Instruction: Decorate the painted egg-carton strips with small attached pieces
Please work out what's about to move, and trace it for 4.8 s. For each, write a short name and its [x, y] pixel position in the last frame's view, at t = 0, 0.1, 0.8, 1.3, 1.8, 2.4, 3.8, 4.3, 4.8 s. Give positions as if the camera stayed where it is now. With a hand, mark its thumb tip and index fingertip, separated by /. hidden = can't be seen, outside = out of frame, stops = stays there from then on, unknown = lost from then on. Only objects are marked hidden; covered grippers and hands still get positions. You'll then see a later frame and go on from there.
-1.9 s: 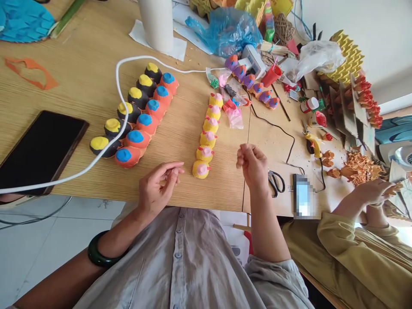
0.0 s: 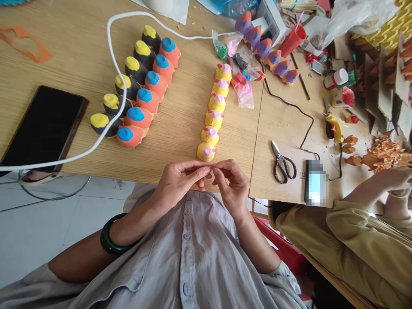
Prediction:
tiny red clay piece: [211, 169] [212, 168] [206, 159] [203, 158] [203, 159] [206, 162] [202, 151] [205, 158] [205, 159]
left hand: [214, 167]/[214, 168] [213, 167]/[213, 168] [206, 160]/[207, 161] [203, 157]/[204, 158] [202, 156]/[205, 160] [208, 161]/[207, 164] [202, 148]/[203, 151] [204, 158]/[209, 158] [204, 157]/[203, 159]
right hand: [212, 170]/[211, 165] [210, 171]/[210, 163] [224, 164]/[218, 169] [217, 165]/[214, 165] [216, 169]/[209, 166] [213, 173]/[202, 164] [218, 162]/[214, 162] [204, 161]/[202, 163] [205, 160]/[204, 164]

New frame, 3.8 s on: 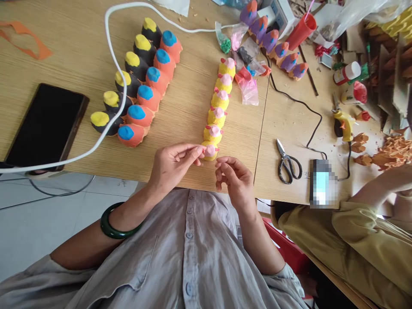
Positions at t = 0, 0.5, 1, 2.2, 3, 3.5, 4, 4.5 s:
small clear bag of red clay: [244, 76] [244, 76] [244, 76] [244, 76] [244, 76] [244, 76] [244, 76] [250, 92]
tiny red clay piece: [204, 150] [208, 157] [207, 158] [205, 147] stops
left hand: [204, 147]/[206, 150] [207, 158]/[211, 157] [207, 157]/[205, 158] [207, 145]/[202, 147] [193, 144]/[192, 142] [190, 150]/[192, 148] [191, 152]/[196, 152] [191, 151]/[193, 150]
right hand: [221, 162]/[216, 161] [206, 161]/[204, 163] [207, 160]/[206, 163] [222, 158]/[215, 164] [236, 155]/[233, 155] [257, 107]/[255, 112] [269, 105]/[266, 106] [262, 95]/[261, 97]

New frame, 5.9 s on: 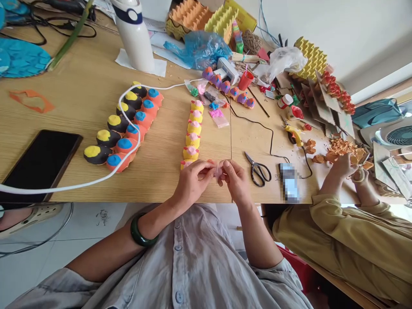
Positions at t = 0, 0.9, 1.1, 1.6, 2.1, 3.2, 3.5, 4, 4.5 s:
small clear bag of red clay: [218, 171] [215, 172] [213, 173] [212, 173] [210, 173] [212, 181] stops
left hand: [214, 169]/[216, 171] [218, 175]/[216, 173] [215, 173]/[215, 173] [214, 176]/[215, 179] [212, 174]/[211, 182] [215, 182]/[222, 169] [215, 181]/[217, 173] stops
right hand: [223, 160]/[220, 171] [217, 170]/[215, 177] [216, 169]/[215, 179] [215, 169]/[217, 177] [215, 175]/[216, 181] [226, 178]/[229, 185] [233, 173]/[231, 170] [237, 172]/[231, 166] [235, 169]/[234, 165]

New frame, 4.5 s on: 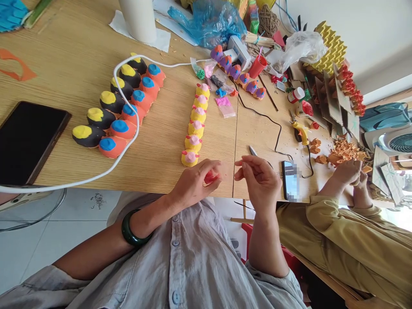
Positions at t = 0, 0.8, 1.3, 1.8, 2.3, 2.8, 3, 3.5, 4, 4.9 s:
left hand: [220, 176]/[222, 167] [220, 176]/[223, 170] [220, 176]/[224, 167] [222, 176]/[224, 166] [221, 176]/[226, 164] [221, 175]/[224, 165] [220, 174]/[223, 164] [223, 170]/[221, 159] [223, 157]/[221, 164] [224, 155]/[218, 163]
right hand: [242, 164]/[241, 160] [229, 173]/[225, 173] [233, 177]/[219, 175] [236, 180]/[217, 176] [237, 180]/[216, 175] [236, 176]/[220, 173] [236, 172]/[223, 169] [228, 173]/[225, 169] [230, 165]/[231, 163] [222, 159]/[222, 169]

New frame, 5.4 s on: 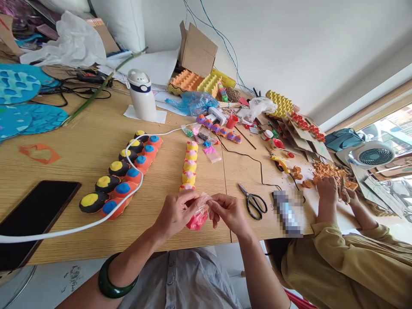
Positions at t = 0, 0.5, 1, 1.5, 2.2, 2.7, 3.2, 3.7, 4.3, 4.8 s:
small clear bag of red clay: [198, 215] [205, 184] [203, 137] stops
small clear bag of bright pink clay: [212, 154] [212, 154] [212, 154] [210, 151] [210, 128] [204, 133] stops
left hand: [206, 197]/[200, 208] [185, 169]/[190, 175] [176, 163]/[180, 164] [176, 164]/[177, 162] [176, 166]/[178, 164] [177, 165]/[179, 163] stops
right hand: [208, 201]/[208, 209] [214, 177]/[213, 184] [213, 141]/[214, 146] [210, 158]/[211, 155] [215, 134]/[214, 134] [205, 164]/[201, 162] [199, 164]/[197, 164] stops

